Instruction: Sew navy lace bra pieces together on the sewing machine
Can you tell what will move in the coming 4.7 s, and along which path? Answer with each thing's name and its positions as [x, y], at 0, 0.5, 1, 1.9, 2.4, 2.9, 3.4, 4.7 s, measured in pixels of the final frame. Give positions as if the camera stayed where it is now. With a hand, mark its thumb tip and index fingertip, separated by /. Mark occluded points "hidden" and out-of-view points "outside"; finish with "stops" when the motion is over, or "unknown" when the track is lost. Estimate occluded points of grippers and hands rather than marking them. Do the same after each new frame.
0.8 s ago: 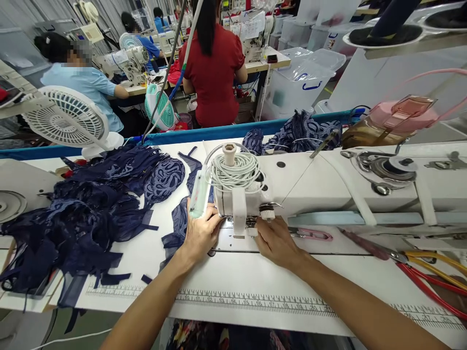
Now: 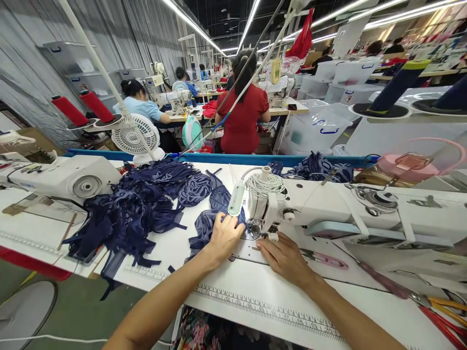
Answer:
navy lace bra: [212, 220] [206, 238] [205, 239] [209, 264] [220, 270] [222, 267] [223, 267] [226, 268]
left hand: [235, 229]/[239, 235] [211, 234]/[206, 243] [203, 242]/[205, 248] [210, 254]/[211, 261] [219, 250]/[222, 252] [223, 256]/[223, 252] [226, 254]/[232, 256] [229, 256]/[230, 257]
right hand: [262, 245]/[257, 246] [253, 252]/[246, 253] [220, 241]/[217, 236] [230, 253]/[223, 246] [247, 259]/[231, 250] [237, 259]/[239, 264] [241, 261]/[241, 268] [241, 259]/[235, 257]

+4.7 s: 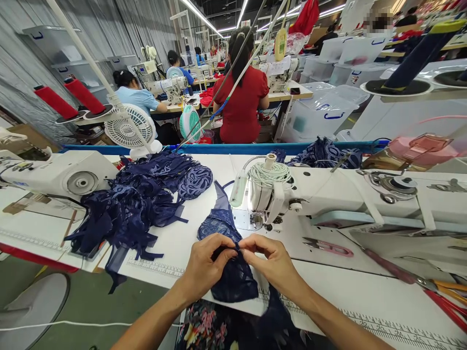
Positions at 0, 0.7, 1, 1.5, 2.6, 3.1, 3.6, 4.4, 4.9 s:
navy lace bra: [231, 261] [231, 263] [232, 265] [232, 258] [232, 262] [160, 203] [204, 231] [215, 208] [213, 210]
left hand: [233, 249]/[234, 249] [236, 249]/[236, 250] [236, 250]/[239, 244] [228, 239]/[229, 243] [229, 251]/[229, 255] [157, 196]/[156, 192] [234, 245]/[237, 253] [249, 231]/[254, 231] [243, 226]/[252, 229]
right hand: [245, 251]/[239, 249] [245, 251]/[240, 253] [247, 252]/[240, 255] [252, 252]/[242, 250] [251, 257]/[248, 261] [176, 192]/[173, 194] [243, 232]/[234, 231] [290, 237]/[271, 232] [290, 236]/[273, 232]

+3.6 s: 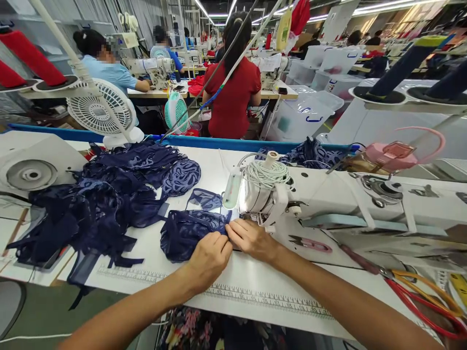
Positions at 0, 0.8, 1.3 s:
navy lace bra: [191, 231] [203, 207] [201, 209]
left hand: [223, 246]/[226, 254] [238, 230]/[243, 230] [232, 226]/[242, 227]
right hand: [233, 231]/[224, 231] [278, 235]/[260, 231] [278, 234]/[262, 231]

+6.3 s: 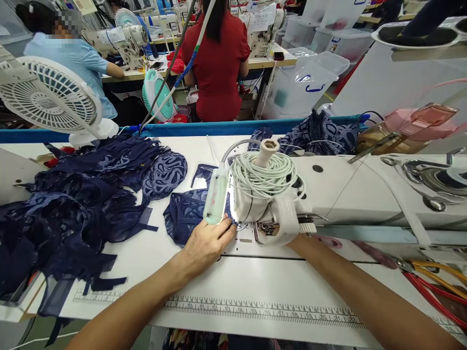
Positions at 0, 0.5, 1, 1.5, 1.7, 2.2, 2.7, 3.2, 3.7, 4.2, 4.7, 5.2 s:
navy lace bra: [187, 213] [186, 213] [185, 213] [185, 213] [182, 212] [173, 235] [172, 242] [170, 244] [174, 244] [175, 246] [174, 244] [180, 245]
pink thread snips: [328, 242] [328, 242] [328, 242] [328, 242] [328, 242] [328, 242] [328, 242] [328, 242] [311, 242] [248, 260] [249, 248] [289, 249]
left hand: [221, 233]/[233, 234] [218, 233]/[234, 232] [217, 233]/[233, 225] [221, 230]/[230, 228] [212, 227]/[225, 226] [205, 251]/[215, 245] [211, 256]/[223, 250] [222, 246]/[223, 244] [222, 243]/[224, 248] [223, 243]/[226, 248] [220, 238]/[223, 246] [219, 273]/[221, 261]

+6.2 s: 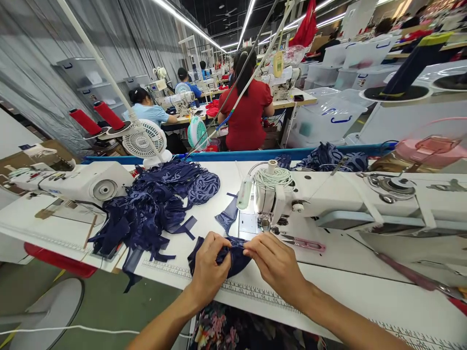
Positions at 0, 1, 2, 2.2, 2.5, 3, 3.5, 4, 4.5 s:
navy lace bra: [228, 255] [222, 245] [265, 292] [265, 294] [264, 298] [229, 265] [216, 287] [212, 294] [218, 294]
left hand: [225, 250]/[232, 250] [230, 244]/[231, 244] [260, 264]/[258, 265] [261, 269]/[260, 266] [260, 271]/[257, 267] [217, 238]/[225, 236] [206, 256]/[211, 248] [212, 249]/[214, 257] [213, 248]/[216, 255]
right hand: [249, 248]/[246, 252] [239, 266]/[239, 250] [266, 267]/[266, 270] [267, 268]/[268, 271] [266, 271]/[267, 274] [242, 289]/[233, 280] [223, 253]/[218, 252] [231, 253]/[223, 258] [228, 255]/[232, 264]

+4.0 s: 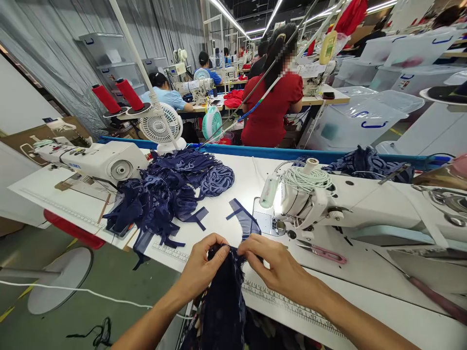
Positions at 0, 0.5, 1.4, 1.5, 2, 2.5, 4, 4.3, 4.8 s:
navy lace bra: [226, 290] [233, 291] [194, 267] [213, 257] [245, 263] [244, 246] [247, 240] [247, 239] [250, 228]
right hand: [248, 252]/[239, 255] [244, 253]/[248, 262] [213, 256]/[219, 258] [232, 241]/[240, 249] [272, 251]/[272, 253] [286, 234]/[272, 230] [294, 246]/[285, 249] [296, 248]/[286, 247] [300, 262]/[277, 255]

